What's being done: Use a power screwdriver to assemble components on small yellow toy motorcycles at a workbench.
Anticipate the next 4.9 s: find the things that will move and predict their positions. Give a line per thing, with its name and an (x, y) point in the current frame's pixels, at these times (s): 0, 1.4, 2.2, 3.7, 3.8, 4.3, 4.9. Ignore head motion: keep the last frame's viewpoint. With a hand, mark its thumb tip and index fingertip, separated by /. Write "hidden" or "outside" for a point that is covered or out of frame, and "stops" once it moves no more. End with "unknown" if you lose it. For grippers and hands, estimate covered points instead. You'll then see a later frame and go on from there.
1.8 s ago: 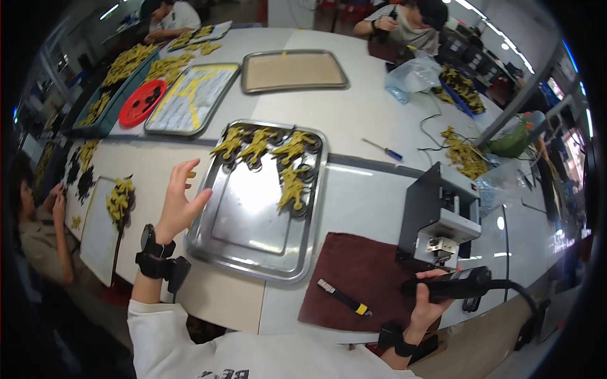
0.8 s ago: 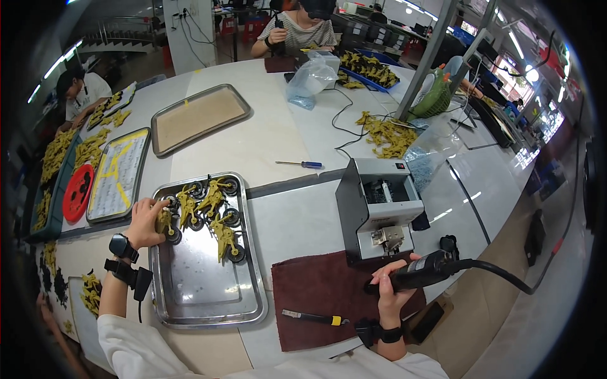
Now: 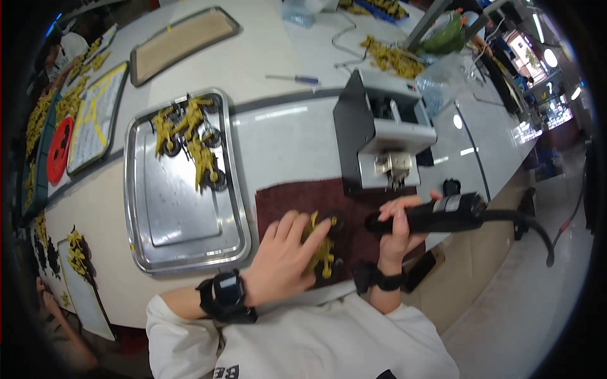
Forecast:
black power screwdriver: (432, 216) (454, 202) (412, 245) (395, 276) (392, 275) (375, 264) (484, 179)
yellow toy motorcycle: (322, 244) (318, 224) hidden (319, 224) stops
left hand: (310, 273)/(326, 222) (317, 258)/(322, 217) unknown
right hand: (399, 209)/(433, 187) (489, 229)/(467, 153) (424, 297)/(417, 198) (418, 326)/(412, 223) (411, 324)/(405, 221) (377, 310)/(358, 220) (523, 209)/(503, 138)

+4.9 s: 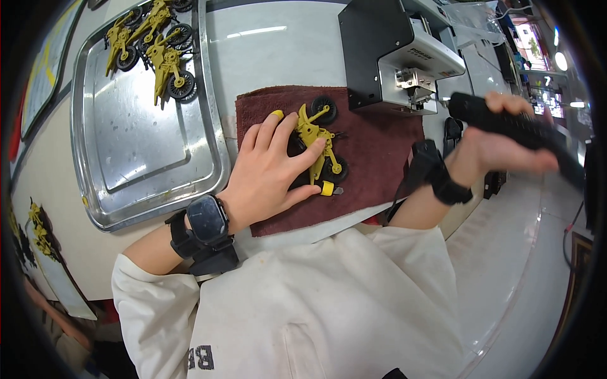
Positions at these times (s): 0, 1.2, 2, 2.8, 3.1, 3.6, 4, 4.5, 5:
black power screwdriver: (517, 131) (449, 139) (494, 160) (456, 150) (426, 103) (450, 142) (509, 106) (477, 132) (443, 77)
left hand: (312, 188)/(325, 143) (311, 191)/(320, 151) (307, 191)/(317, 152) (310, 189)/(320, 152) (307, 187)/(315, 154) (307, 188)/(318, 150) stops
right hand: (554, 179)/(538, 100) (486, 206)/(448, 78) (535, 225)/(535, 121) (502, 219)/(468, 68) (462, 177)/(394, 51) (480, 217)/(443, 78) (549, 138)/(519, 79) (515, 199)/(484, 68) (477, 111)/(416, 31)

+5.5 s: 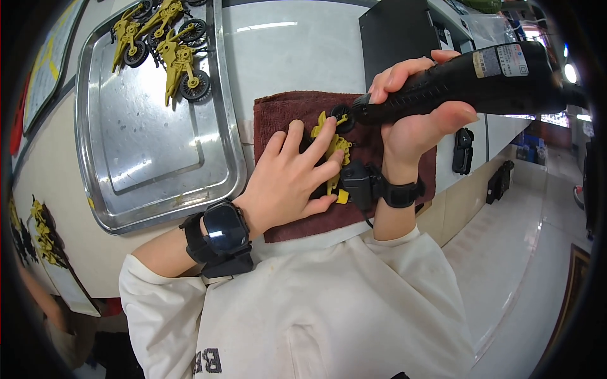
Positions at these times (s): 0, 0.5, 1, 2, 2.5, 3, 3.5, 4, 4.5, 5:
black power screwdriver: (455, 85) (500, 210) (465, 161) (468, 165) (468, 188) (465, 193) (466, 199) (527, 136) (522, 172) (506, 154)
yellow toy motorcycle: (335, 150) (339, 155) (308, 196) hidden hidden hidden hidden hidden hidden hidden
yellow toy motorcycle: (128, 38) (128, 38) (128, 38) (128, 38) (112, 54) (326, 173) (325, 150) stops
left hand: (326, 196)/(338, 155) (327, 193)/(341, 156) (304, 247)/(304, 193) (83, 96)/(74, 36) (105, 73)/(103, 24) (301, 199)/(337, 143) (321, 192)/(327, 125) (319, 194)/(325, 141) (320, 195)/(328, 149) (319, 197)/(337, 157)
right hand: (481, 125)/(424, 45) (519, 270)/(538, 162) (465, 165)/(480, 127) (469, 166)/(477, 128) (473, 191)/(481, 155) (466, 197)/(481, 155) (473, 208)/(485, 158) (560, 182)/(539, 96) (550, 225)/(545, 127) (539, 198)/(518, 114)

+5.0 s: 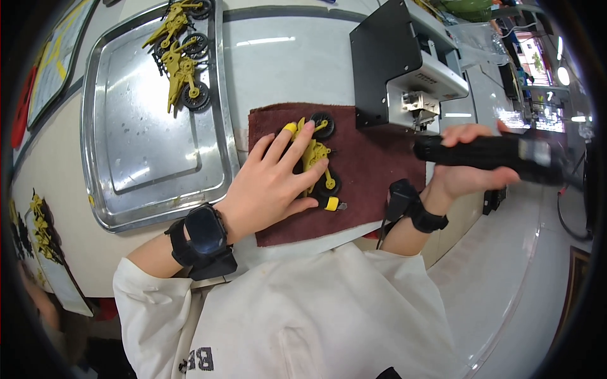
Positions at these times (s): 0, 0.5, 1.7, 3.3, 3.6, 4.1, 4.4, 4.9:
black power screwdriver: (488, 154) (502, 125) (419, 84) (424, 128) (410, 103) (502, 172) (506, 108) (462, 169)
right hand: (525, 194)/(501, 115) (544, 158)/(507, 89) (463, 121)/(397, 43) (471, 198)/(404, 56) (435, 155)/(364, 54) (529, 225)/(510, 108) (544, 134)/(505, 77) (495, 233)/(461, 110)

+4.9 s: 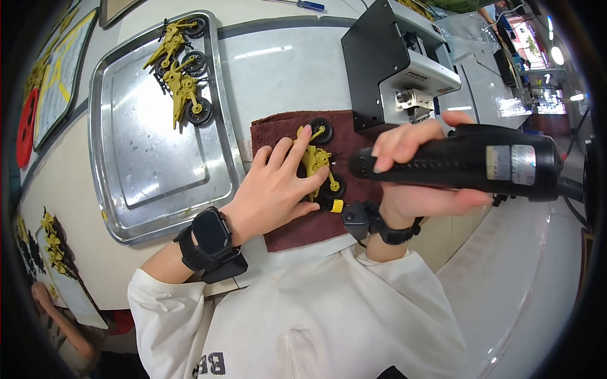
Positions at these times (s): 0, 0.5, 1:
black power screwdriver: (457, 161) (430, 123) (430, 124)
left hand: (310, 205)/(326, 172) (310, 207)/(324, 172) (309, 207)/(325, 158)
right hand: (496, 221)/(452, 104) (456, 169)/(390, 84) (471, 164)/(412, 83)

